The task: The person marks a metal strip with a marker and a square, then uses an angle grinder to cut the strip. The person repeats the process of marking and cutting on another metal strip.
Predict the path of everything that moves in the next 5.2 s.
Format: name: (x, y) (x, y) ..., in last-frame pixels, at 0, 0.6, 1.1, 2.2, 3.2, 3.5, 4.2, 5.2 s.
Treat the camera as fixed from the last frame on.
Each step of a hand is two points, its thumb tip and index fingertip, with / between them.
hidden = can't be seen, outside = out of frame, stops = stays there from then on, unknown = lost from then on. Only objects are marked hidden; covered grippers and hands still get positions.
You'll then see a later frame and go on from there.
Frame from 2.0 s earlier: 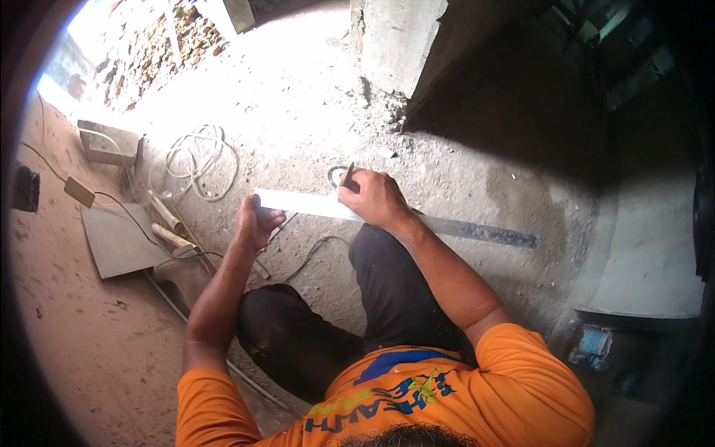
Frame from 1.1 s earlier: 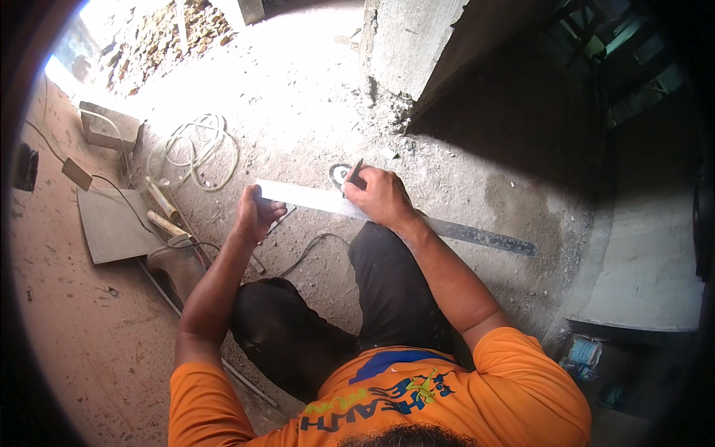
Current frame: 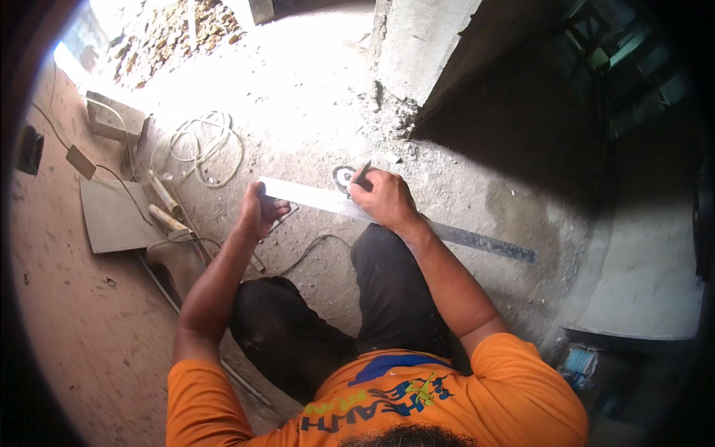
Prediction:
white metal strip: (338, 202) (337, 201) (335, 202) (336, 202) (310, 189) (218, 239) (220, 242) (286, 196)
long steel ruler: (413, 223) (407, 222) (410, 223) (409, 222) (357, 198) (328, 217) (334, 241) (334, 241)
dark green marker: (360, 175) (362, 173) (344, 173) (344, 176) (412, 199) (373, 196) (301, 192) hidden
metal try square: (274, 227) (274, 227) (274, 227) (274, 227) (274, 227) (274, 227) (274, 227) (251, 242)
left hand: (261, 182)/(276, 185) (260, 181)/(279, 185) (260, 181)/(278, 186) (261, 181)/(279, 187) (208, 172)/(229, 174) (152, 265)/(163, 256) (153, 274)/(168, 258) (243, 265)/(239, 266)
right hand: (353, 185)/(362, 183) (353, 183)/(362, 184) (340, 182)/(344, 177) (337, 182)/(344, 182) (392, 215)/(399, 188) (389, 237)/(392, 228) (296, 217)/(285, 187) (315, 209)/(317, 181)

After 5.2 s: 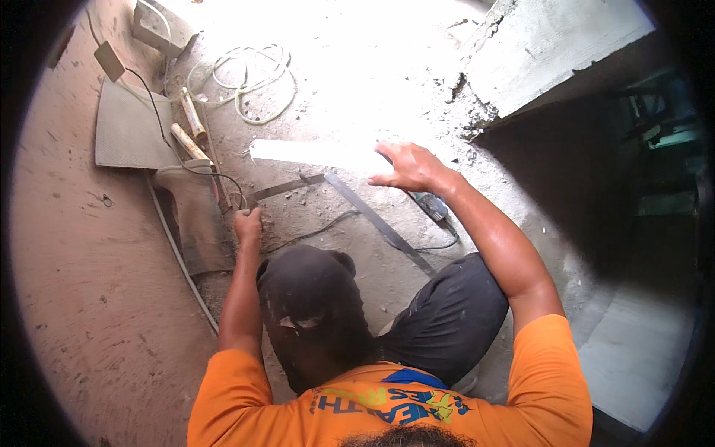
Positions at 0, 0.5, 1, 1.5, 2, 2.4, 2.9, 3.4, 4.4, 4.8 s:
white metal strip: (341, 155) (321, 149) (356, 180) (354, 183) (357, 183) (351, 181) (355, 182) (347, 181) stops
dark green marker: hidden (355, 143) (406, 157) (410, 159) (407, 159) (403, 156) (406, 157) (436, 169) (399, 187) (399, 181)
metal try square: (276, 190) (189, 206) (362, 186) (363, 190) (364, 189) (360, 185) (363, 183) (361, 173) (362, 167) (364, 167)
left hand: (259, 213)/(254, 211) (190, 185)/(177, 163) (337, 198)/(363, 172) (329, 199)/(367, 173) (331, 199)/(366, 174) (324, 197)/(360, 171) (330, 198)/(364, 171) (326, 195)/(365, 171) (330, 198)/(365, 173) (333, 199)/(368, 173)
right hand: (370, 180)/(379, 150) (359, 153)/(353, 140) (402, 193)/(398, 170) (405, 196)/(400, 173) (406, 196)/(398, 172) (402, 194)/(394, 170) (405, 194)/(397, 170) (411, 177)/(407, 145) (389, 189)/(386, 181) (391, 181)/(384, 177)

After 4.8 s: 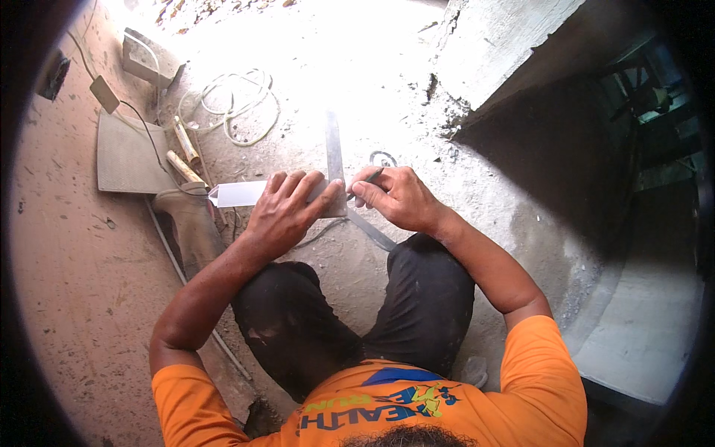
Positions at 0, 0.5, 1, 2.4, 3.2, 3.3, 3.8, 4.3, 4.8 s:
white metal strip: (322, 193) (325, 192) (324, 190) (325, 186) (332, 189) (332, 189) (332, 190) (335, 186) (367, 165)
dark green marker: (366, 183) (377, 177) (374, 171) (384, 168) (368, 184) (367, 184) (366, 185) (378, 176) (375, 177)
metal try square: (336, 175) (338, 175) (333, 181) (324, 183) (332, 176) (332, 176) (332, 176) (325, 181) (206, 199)
left hand: (311, 208)/(338, 180) (313, 207)/(340, 180) (302, 206)/(328, 177) (300, 208)/(322, 178) (309, 207)/(330, 179) (309, 207)/(330, 179) (308, 208)/(332, 180) (299, 205)/(324, 177) (229, 215)/(224, 194)
right hand: (357, 184)/(353, 182) (366, 179)/(361, 176) (364, 200)/(365, 173) (372, 198)/(368, 164) (355, 189)/(350, 184) (354, 191)/(350, 185) (355, 190)/(350, 190) (368, 190)/(363, 169) (399, 175)/(394, 162)

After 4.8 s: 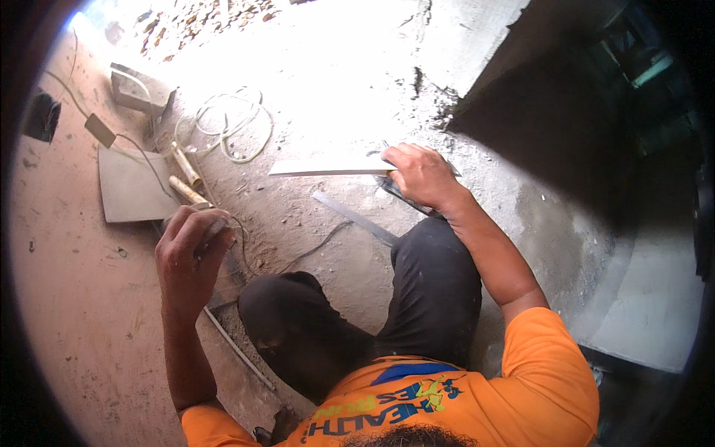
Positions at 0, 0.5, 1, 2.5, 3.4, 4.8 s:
white metal strip: (360, 167) (338, 202) (338, 205) (326, 217) (329, 217) (338, 189)
dark green marker: (367, 177) (364, 178) (364, 180) (369, 194) (370, 195) (362, 215)
metal try square: (207, 219) (320, 222) (323, 215) (323, 227) (323, 229) (327, 215)
left hand: (230, 231)/(222, 212) (306, 219)/(294, 208) (322, 221)/(312, 209) (322, 222)/(310, 211) (320, 223)/(309, 214) (316, 213)/(314, 207)
right hand: (392, 172)/(386, 160) (373, 201)/(363, 188) (378, 203)/(366, 191) (371, 207)/(363, 193) (369, 207)/(361, 194) (351, 217)/(347, 208)

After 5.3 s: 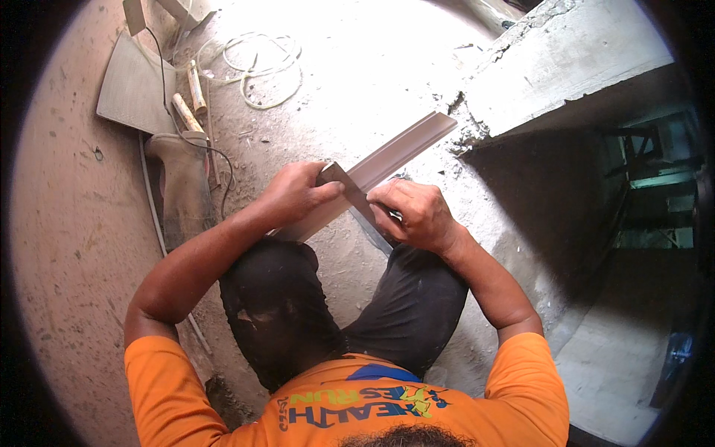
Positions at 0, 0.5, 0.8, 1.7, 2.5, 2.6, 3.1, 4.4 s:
white metal strip: (366, 173) (371, 175) (363, 184) (387, 162) (392, 168) (393, 166) (385, 161) (359, 159)
dark green marker: (390, 211) (410, 209) (406, 147) hidden (438, 157) (458, 151) (654, 245) hidden
metal try square: (353, 192) (356, 197) (347, 202) (301, 222) (299, 239) stops
left hand: (338, 188)/(332, 181) (339, 192)/(331, 184) (337, 200)/(327, 189) (285, 210)/(279, 208) (356, 159)/(358, 142) (355, 169)/(358, 153) (350, 171)/(342, 156) (331, 175)/(318, 166)
right hand: (374, 206)/(373, 196) (390, 196)/(387, 188) (393, 187)/(394, 157) (422, 184)/(423, 175) (437, 178)/(434, 160) (455, 179)/(452, 150) (633, 246)/(643, 223) unknown

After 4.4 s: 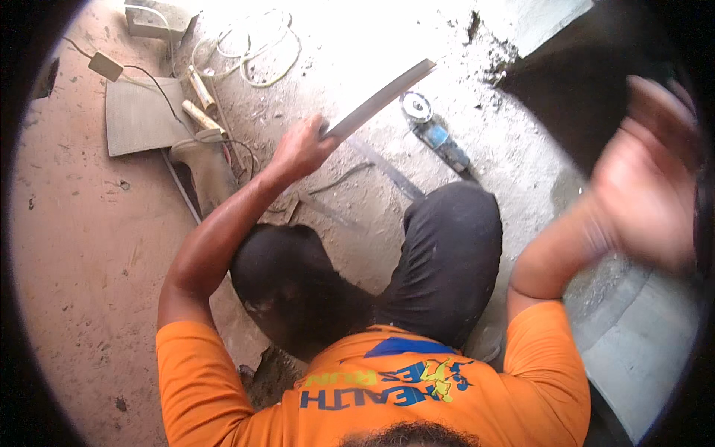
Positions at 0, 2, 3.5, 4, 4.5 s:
white metal strip: (363, 113) (435, 62) (421, 147) stops
blue angle grinder: (438, 139) (539, 194) (458, 162) stops
left hand: (335, 138)/(321, 132) (438, 95)/(418, 86) (417, 172)/(406, 177) stops

